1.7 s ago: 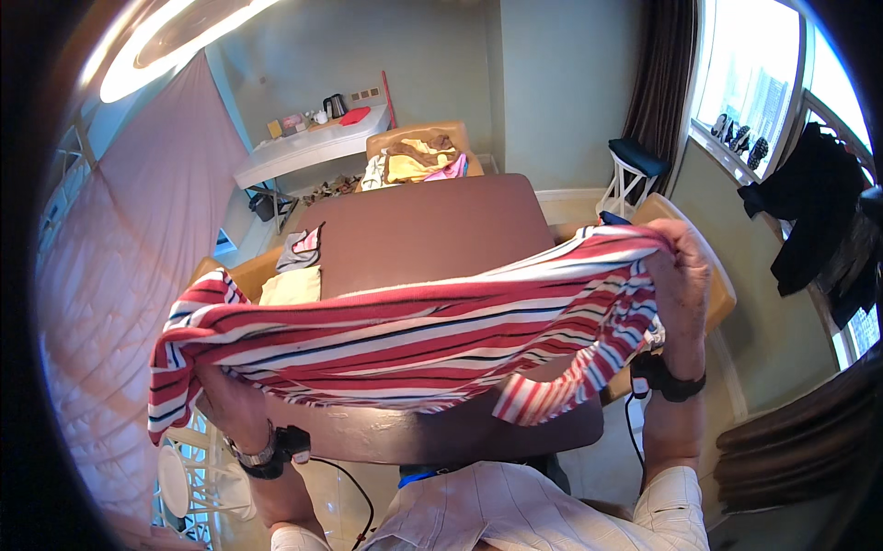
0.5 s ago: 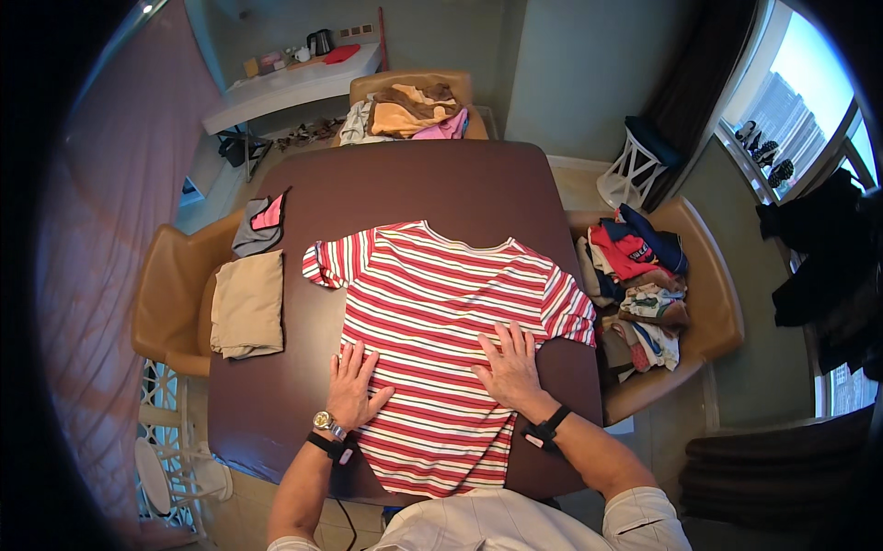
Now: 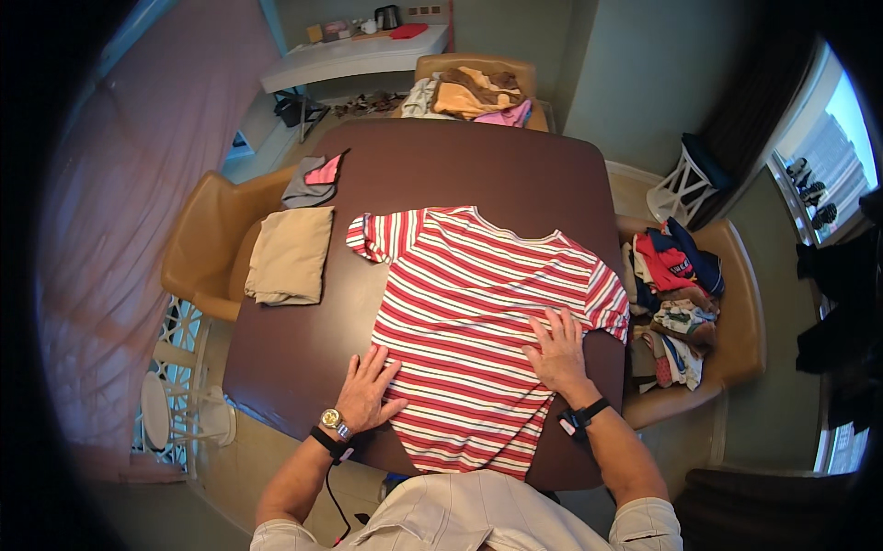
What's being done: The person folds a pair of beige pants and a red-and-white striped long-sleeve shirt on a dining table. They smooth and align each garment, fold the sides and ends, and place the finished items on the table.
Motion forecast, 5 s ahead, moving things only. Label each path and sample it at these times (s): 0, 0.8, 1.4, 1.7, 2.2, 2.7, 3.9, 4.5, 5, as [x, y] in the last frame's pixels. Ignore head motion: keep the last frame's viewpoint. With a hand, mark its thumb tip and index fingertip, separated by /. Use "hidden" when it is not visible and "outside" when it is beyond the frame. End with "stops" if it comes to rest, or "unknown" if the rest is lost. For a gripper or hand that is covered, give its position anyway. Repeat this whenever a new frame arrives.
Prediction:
red-and-white striped long-sleeve shirt: [469, 331] [490, 330] [485, 335] [490, 335] [494, 330] [484, 328] [485, 333] [488, 335] [478, 337]
left hand: [404, 402]/[395, 361] [351, 275]/[344, 269] [295, 242]/[291, 237] [299, 265]/[295, 251] [448, 333]/[445, 293] [428, 335]/[427, 290] [501, 336]/[505, 297] [487, 328]/[487, 290] [387, 342]/[384, 336]
right hand: [527, 349]/[533, 320] [549, 332]/[553, 303] [548, 332]/[552, 303] [546, 333]/[549, 303] [543, 351]/[551, 320] [626, 301]/[615, 305] [561, 415]/[563, 401] [576, 384]/[575, 373] [509, 388]/[506, 369]

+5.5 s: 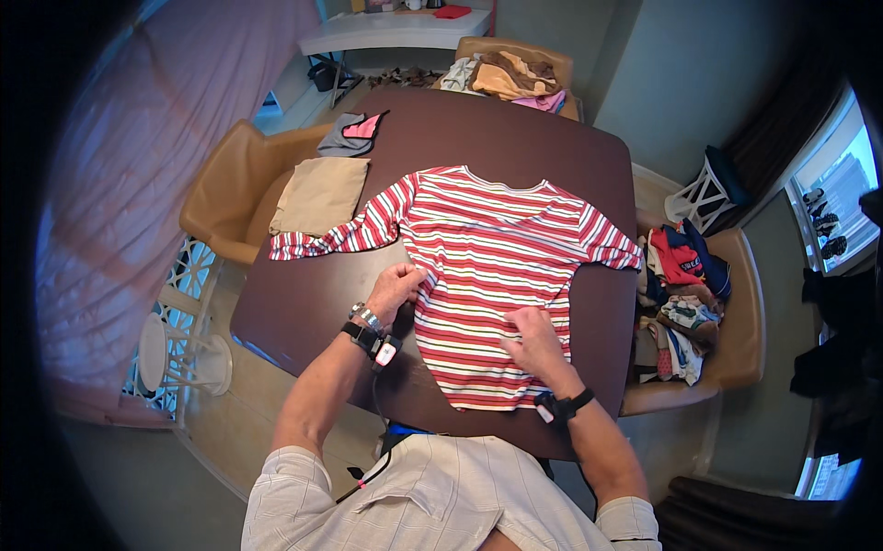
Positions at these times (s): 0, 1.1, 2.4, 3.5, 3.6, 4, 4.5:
left hand: [426, 270]/[420, 278] [429, 263]/[444, 261] [420, 386]/[410, 341] [431, 353]/[443, 333] [422, 347]/[433, 332] [376, 335]/[379, 324] [382, 352]/[388, 346]
right hand: [502, 344]/[505, 321] [533, 321]/[529, 318] [523, 405]/[529, 396] [564, 332]/[564, 337] [567, 334]/[567, 338] [571, 356]/[574, 359] [532, 399]/[540, 375]

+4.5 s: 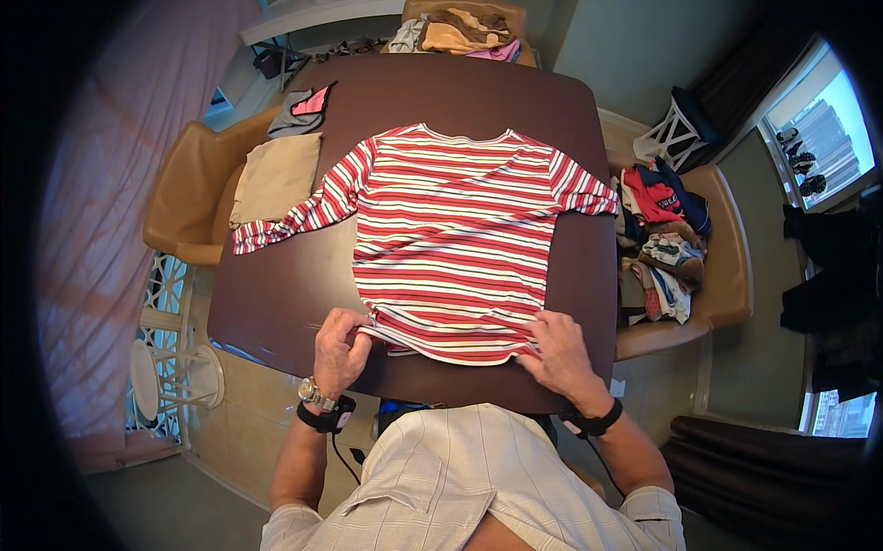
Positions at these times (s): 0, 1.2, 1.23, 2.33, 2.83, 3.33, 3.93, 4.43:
left hand: [360, 332]/[364, 324] [367, 325]/[363, 316] [366, 325]/[361, 316] [343, 302]/[343, 287] [332, 317]/[336, 295] [310, 327]/[313, 306] [311, 336]/[323, 319] [322, 353]/[335, 347]
right hand: [523, 356]/[528, 329] [441, 329]/[443, 318] [444, 324]/[446, 314] [477, 315]/[474, 316] [552, 327]/[548, 313] [607, 331]/[604, 318] [619, 340]/[608, 312] [591, 371]/[588, 356]

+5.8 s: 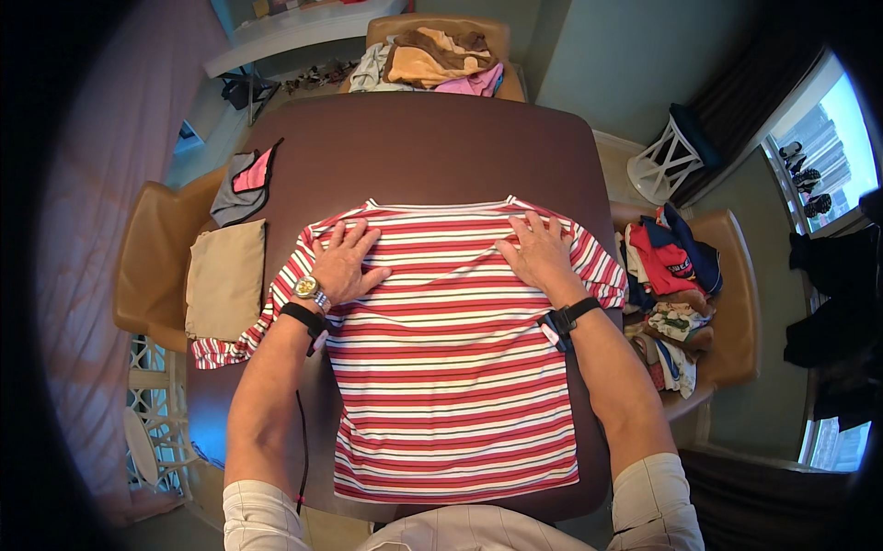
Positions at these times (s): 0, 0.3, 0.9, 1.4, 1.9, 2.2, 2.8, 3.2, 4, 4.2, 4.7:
red-and-white striped long-sleeve shirt: [448, 337] [447, 329] [446, 325] [444, 320] [449, 318] [464, 335] [445, 333] [443, 336] [442, 344] [441, 339] [448, 339]
left hand: [387, 274]/[373, 231] [381, 265]/[366, 221] [375, 259]/[359, 215] [367, 264]/[354, 220] [363, 264]/[351, 219] [384, 277]/[379, 232] [466, 361]/[464, 328] [455, 373]/[452, 362] [531, 380]/[531, 366] [458, 249]/[444, 233] [458, 213]/[452, 224]
right hand: [498, 244]/[513, 221] [497, 238]/[516, 207] [486, 374]/[484, 326] [624, 256]/[629, 260] [631, 233]/[644, 223] [596, 308]/[596, 292] [520, 398]/[514, 373] [521, 376]/[523, 357] [553, 414]/[553, 389] [552, 421]/[555, 400] [555, 440]/[555, 422]

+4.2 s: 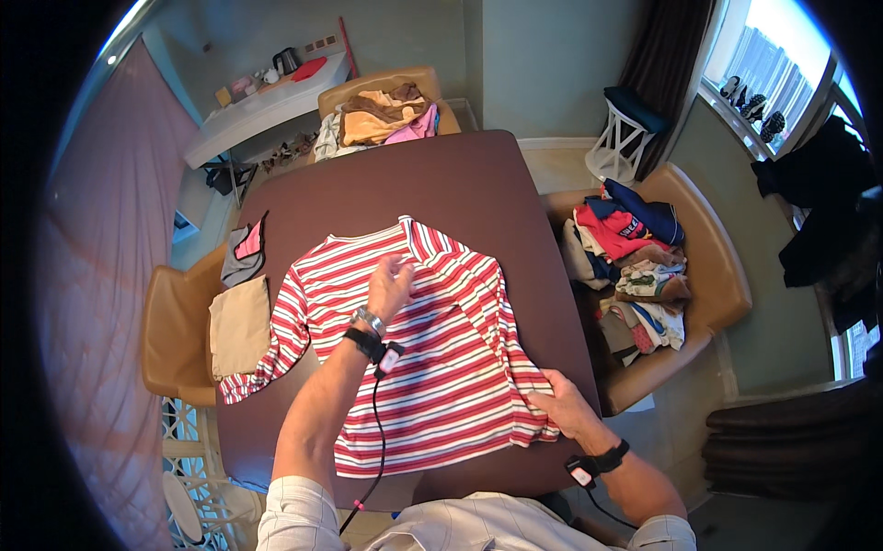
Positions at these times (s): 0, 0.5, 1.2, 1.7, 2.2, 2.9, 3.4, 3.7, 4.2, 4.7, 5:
left hand: [410, 266]/[401, 257] [409, 239]/[406, 249] [429, 227]/[431, 228] [436, 251]/[437, 250] [435, 252]/[438, 254] [435, 251]/[437, 246] [427, 248]/[430, 249] [432, 232]/[433, 241] [426, 226]/[423, 230] [432, 217]/[430, 215] [435, 218]/[436, 213]
right hand: [525, 393]/[528, 376] [531, 410]/[532, 396] [552, 415]/[558, 395] [600, 413]/[594, 395] [565, 395]/[571, 379] [565, 398]/[566, 388] [539, 388]/[540, 383] [512, 284]/[518, 272] [498, 260]/[506, 262] [495, 261]/[505, 256] [498, 268]/[504, 254]

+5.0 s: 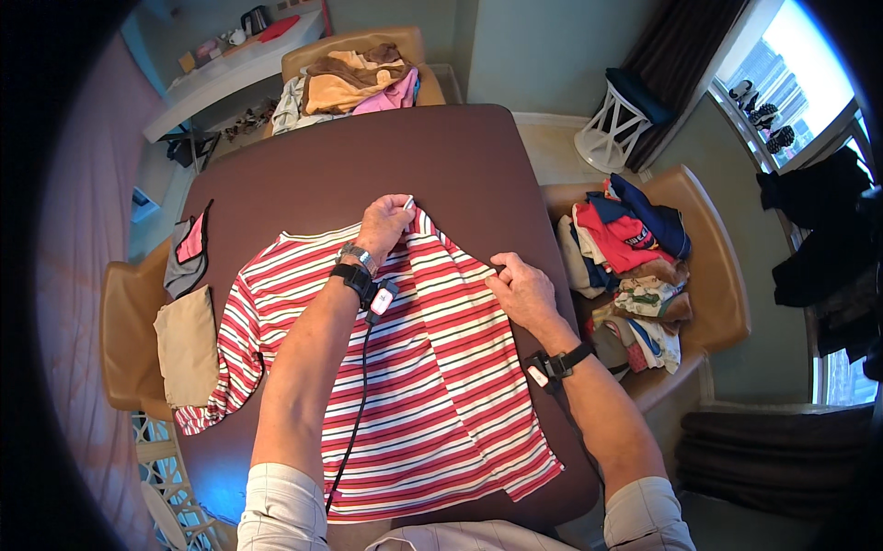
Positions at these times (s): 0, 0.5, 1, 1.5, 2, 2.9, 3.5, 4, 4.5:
red-and-white striped long-sleeve shirt: [400, 355] [402, 372] [397, 382] [391, 396] [394, 410] [393, 404] [382, 403] [377, 380] [385, 395]
left hand: [412, 210]/[413, 203] [420, 273]/[423, 237] [454, 378]/[458, 335] [467, 489]/[466, 474] [467, 482]/[469, 475] [481, 486]/[480, 477] [483, 502]/[482, 490] [371, 483]/[346, 451] [355, 484]/[337, 456]
right hand: [488, 279]/[496, 262] [501, 319]/[504, 303] [528, 447]/[534, 430] [534, 469]/[536, 458] [545, 438]/[544, 438] [532, 470]/[534, 465] [505, 435]/[503, 413] [459, 344]/[460, 307] [491, 351]/[484, 313]

